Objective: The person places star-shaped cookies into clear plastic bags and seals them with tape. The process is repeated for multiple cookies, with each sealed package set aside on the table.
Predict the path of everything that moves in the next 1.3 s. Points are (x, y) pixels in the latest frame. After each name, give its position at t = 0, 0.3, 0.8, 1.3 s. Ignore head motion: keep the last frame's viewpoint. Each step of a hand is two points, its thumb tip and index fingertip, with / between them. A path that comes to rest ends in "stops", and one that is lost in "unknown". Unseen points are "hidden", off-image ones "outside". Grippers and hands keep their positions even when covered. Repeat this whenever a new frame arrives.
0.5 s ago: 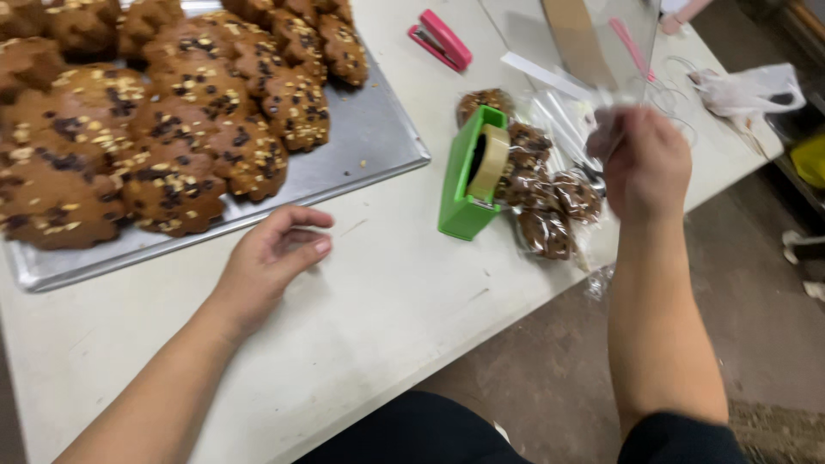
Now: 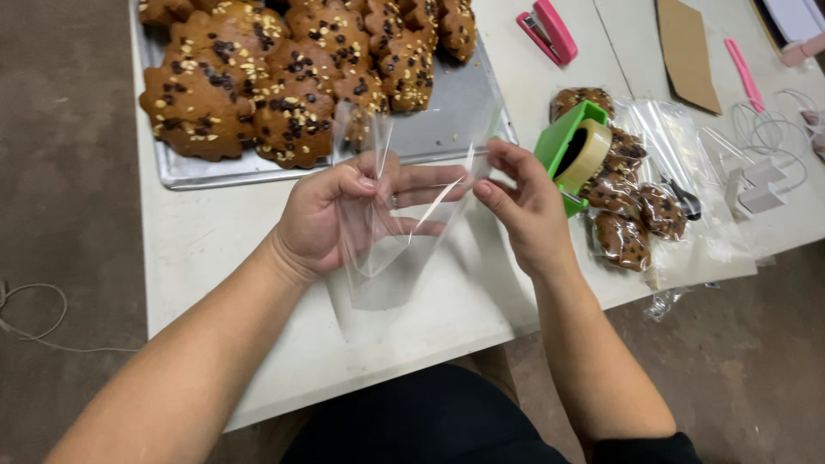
clear plastic bag: (406, 204) (421, 162) (486, 178) (449, 173)
left hand: (378, 185)/(375, 198) (373, 156)/(375, 152) (393, 195)/(388, 164) (404, 188)/(416, 180)
right hand: (474, 185)/(488, 146) (505, 176)/(521, 165) (547, 174)/(559, 186) (428, 223)/(425, 199)

